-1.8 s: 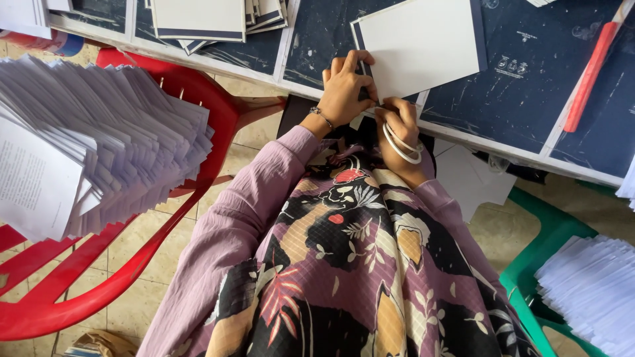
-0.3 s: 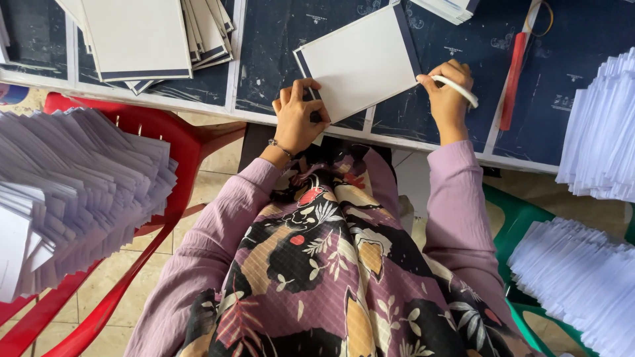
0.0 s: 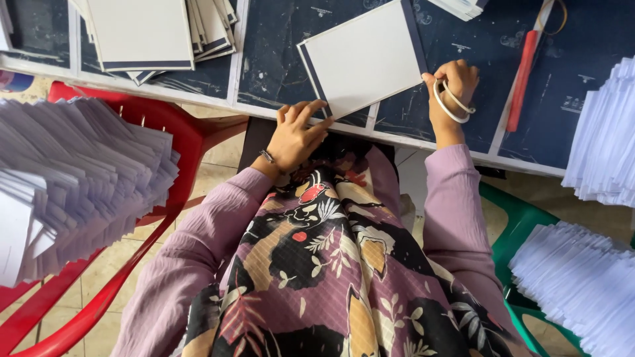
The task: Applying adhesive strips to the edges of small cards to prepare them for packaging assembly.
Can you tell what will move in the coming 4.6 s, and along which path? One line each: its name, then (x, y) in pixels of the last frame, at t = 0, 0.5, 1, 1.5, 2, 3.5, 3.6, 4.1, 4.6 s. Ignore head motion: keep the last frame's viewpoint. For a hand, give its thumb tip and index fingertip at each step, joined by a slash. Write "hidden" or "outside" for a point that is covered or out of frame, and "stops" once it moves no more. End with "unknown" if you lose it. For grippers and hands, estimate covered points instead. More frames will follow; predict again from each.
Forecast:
thin white tape roll: (452, 102) (452, 101) (462, 97) (468, 100) (483, 102) (465, 168) (451, 184) (452, 184) (448, 124)
left hand: (325, 132)/(333, 120) (404, 127)/(407, 86) (387, 112)/(405, 69) (397, 109)/(417, 61) (383, 109)/(403, 73) (316, 114)/(314, 113) (317, 114)/(315, 114) (319, 115)/(318, 114) (322, 121)/(320, 116)
right hand: (423, 76)/(439, 79) (425, 75)/(439, 79) (429, 75)/(440, 82) (434, 74)/(443, 79) (444, 71)/(454, 78) (424, 146)/(446, 149) (410, 161)/(427, 167) (420, 159)/(439, 167) (421, 98)/(437, 104)

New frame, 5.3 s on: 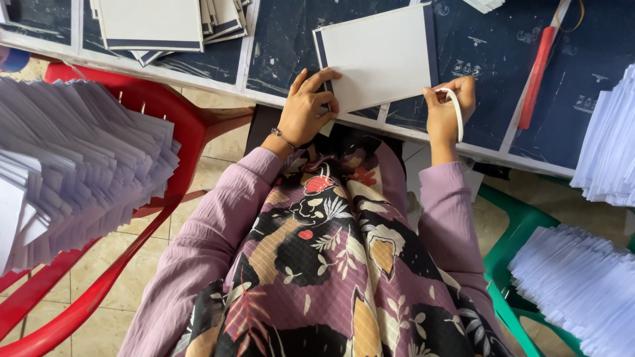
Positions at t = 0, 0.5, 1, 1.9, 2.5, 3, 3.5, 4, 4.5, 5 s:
white card with navy borders: (375, 59) (377, 59) (377, 59) (377, 59) (381, 61) (371, 43) (371, 42) (370, 43) (367, 38) (364, 38)
thin white tape roll: (453, 113) (450, 114) (445, 115) (457, 117) (432, 149) (389, 148) (396, 146) (401, 140) (417, 123) (469, 72)
left hand: (338, 118)/(333, 112) (339, 118)/(334, 116) (387, 119)/(385, 101) (362, 129)/(369, 109) (357, 90)/(356, 90) (359, 96)/(361, 97) (368, 104)/(367, 103) (371, 105)/(370, 106) (369, 112)/(364, 107) (369, 106)/(372, 110)
right hand: (427, 88)/(445, 90) (425, 87)/(444, 89) (428, 86)/(442, 90) (429, 94)/(445, 97) (407, 124)/(416, 129) (372, 120)/(371, 118) (378, 120)/(377, 117) (384, 107)/(379, 106) (393, 93)/(393, 86) (426, 55)/(439, 63)

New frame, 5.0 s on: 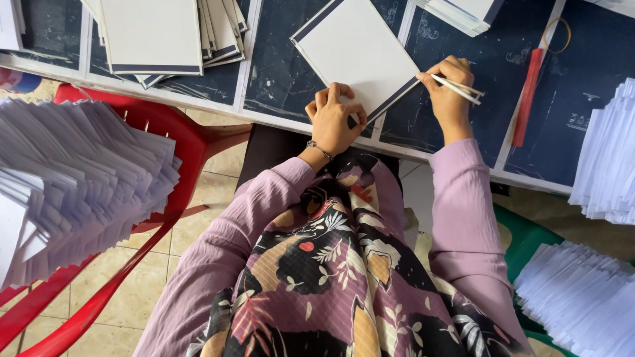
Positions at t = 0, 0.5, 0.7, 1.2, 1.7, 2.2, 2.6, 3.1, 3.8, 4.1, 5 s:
white card with navy borders: (355, 58) (353, 56) (353, 56) (352, 57) (357, 56) (362, 62) (354, 68) (354, 60) (241, 4) outside (163, 37)
white card with navy borders: hidden hidden hidden hidden outside outside outside outside outside outside (398, 89)
thin white tape roll: (457, 88) (447, 99) (447, 102) (453, 109) (457, 109) (446, 103) (443, 104) (434, 105) (472, 51) (460, 26) (401, 140)
left hand: (361, 122)/(364, 125) (374, 140)/(381, 109) (400, 106)/(413, 87) (407, 74)/(408, 76) (417, 72)/(416, 72) (330, 59)/(304, 32) (317, 64)/(304, 37) (311, 37)/(291, 22) (229, 53)/(187, 16) (127, 33)/outside (331, 120)/(334, 117)
right hand: (416, 73)/(428, 80) (412, 75)/(431, 73) (416, 73)/(429, 76) (441, 68)/(443, 90) (444, 68)/(446, 87) (406, 76)/(427, 78) (403, 76)/(423, 76) (403, 80)/(415, 79) (432, 32)/outside (443, 3)/outside (369, 122)/(367, 133)

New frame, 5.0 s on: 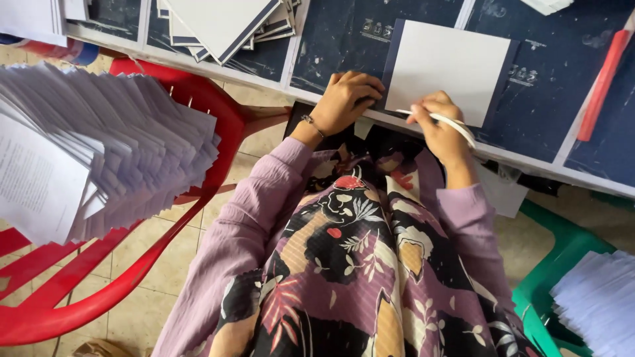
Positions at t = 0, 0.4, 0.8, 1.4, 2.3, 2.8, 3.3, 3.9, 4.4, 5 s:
white card with navy borders: (447, 73) (447, 73) (447, 73) (444, 72) (445, 73) (482, 76) (466, 60) (445, 62) (446, 61) (441, 65)
thin white tape roll: (449, 128) (431, 125) (425, 125) (528, 151) (506, 166) (484, 181) (432, 158) (426, 175) (425, 169) (498, 149)
left hand: (374, 103)/(378, 100) (379, 106)/(379, 103) (381, 105)/(379, 100) (374, 105)/(375, 102) (456, 146)/(473, 123) (405, 108)/(407, 94) (399, 95)/(407, 80) (396, 119)/(399, 120) stops
right hand: (415, 107)/(411, 119) (395, 102)/(403, 115) (395, 102)/(402, 113) (487, 121)/(501, 132) (481, 127)/(497, 142) (466, 136)/(474, 153) (413, 122)/(408, 121) (410, 136)/(403, 128) (410, 130)/(406, 126) (469, 119)/(474, 121)

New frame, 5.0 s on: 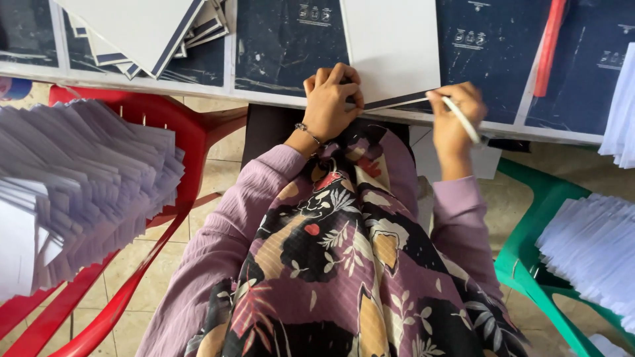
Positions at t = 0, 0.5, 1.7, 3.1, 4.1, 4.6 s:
white card with navy borders: (391, 42) (392, 45) (383, 50) (376, 44) (370, 40) (364, 31)
thin white tape roll: (461, 119) (472, 117) (362, 145) (483, 91) (405, 151) (374, 141)
left hand: (358, 108)/(359, 108) (361, 116)/(355, 113) (324, 98)/(326, 98) (333, 106)/(327, 102) (358, 92)/(354, 95) (334, 98)/(336, 97)
right hand: (429, 93)/(434, 94) (434, 91)/(451, 97) (333, 123)/(328, 110) (440, 70)/(456, 74) (370, 122)/(384, 126) (345, 110)/(343, 108)

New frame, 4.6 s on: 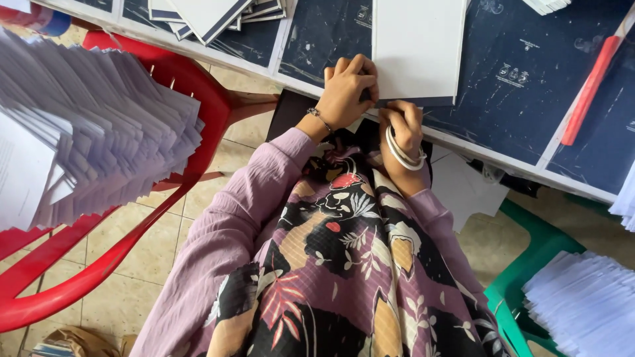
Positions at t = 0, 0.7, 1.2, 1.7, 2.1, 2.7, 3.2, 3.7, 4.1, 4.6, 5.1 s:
white card with navy borders: (419, 42) (418, 42) (417, 42) (413, 43) (415, 42) (377, 57) outside outside stops
white card with navy borders: hidden hidden hidden hidden hidden outside outside (437, 58) (442, 60) (442, 60) (434, 60)
thin white tape roll: (404, 149) (486, 125) (484, 127) (494, 135) (504, 143) (532, 66) (526, 60) (450, 123) (420, 111) (411, 113) (509, 147)
left hand: (371, 100)/(374, 100) (374, 104)/(375, 107) (373, 119)/(378, 108) (446, 100)/(442, 93) (447, 95)/(444, 94) (362, 103)/(397, 83) outside (357, 71)/(361, 68) (367, 77)/(365, 86) (364, 86)/(367, 84) (359, 88)/(361, 86)
right hand: (383, 113)/(381, 111) (456, 96)/(466, 103) (451, 100)/(473, 104) (477, 96)/(477, 114) (509, 100)/(481, 120) (492, 43)/(544, 9) (527, 11)/outside (417, 91)/(408, 110) (383, 87)/(385, 102) (380, 87)/(392, 99) (476, 114)/(488, 129)

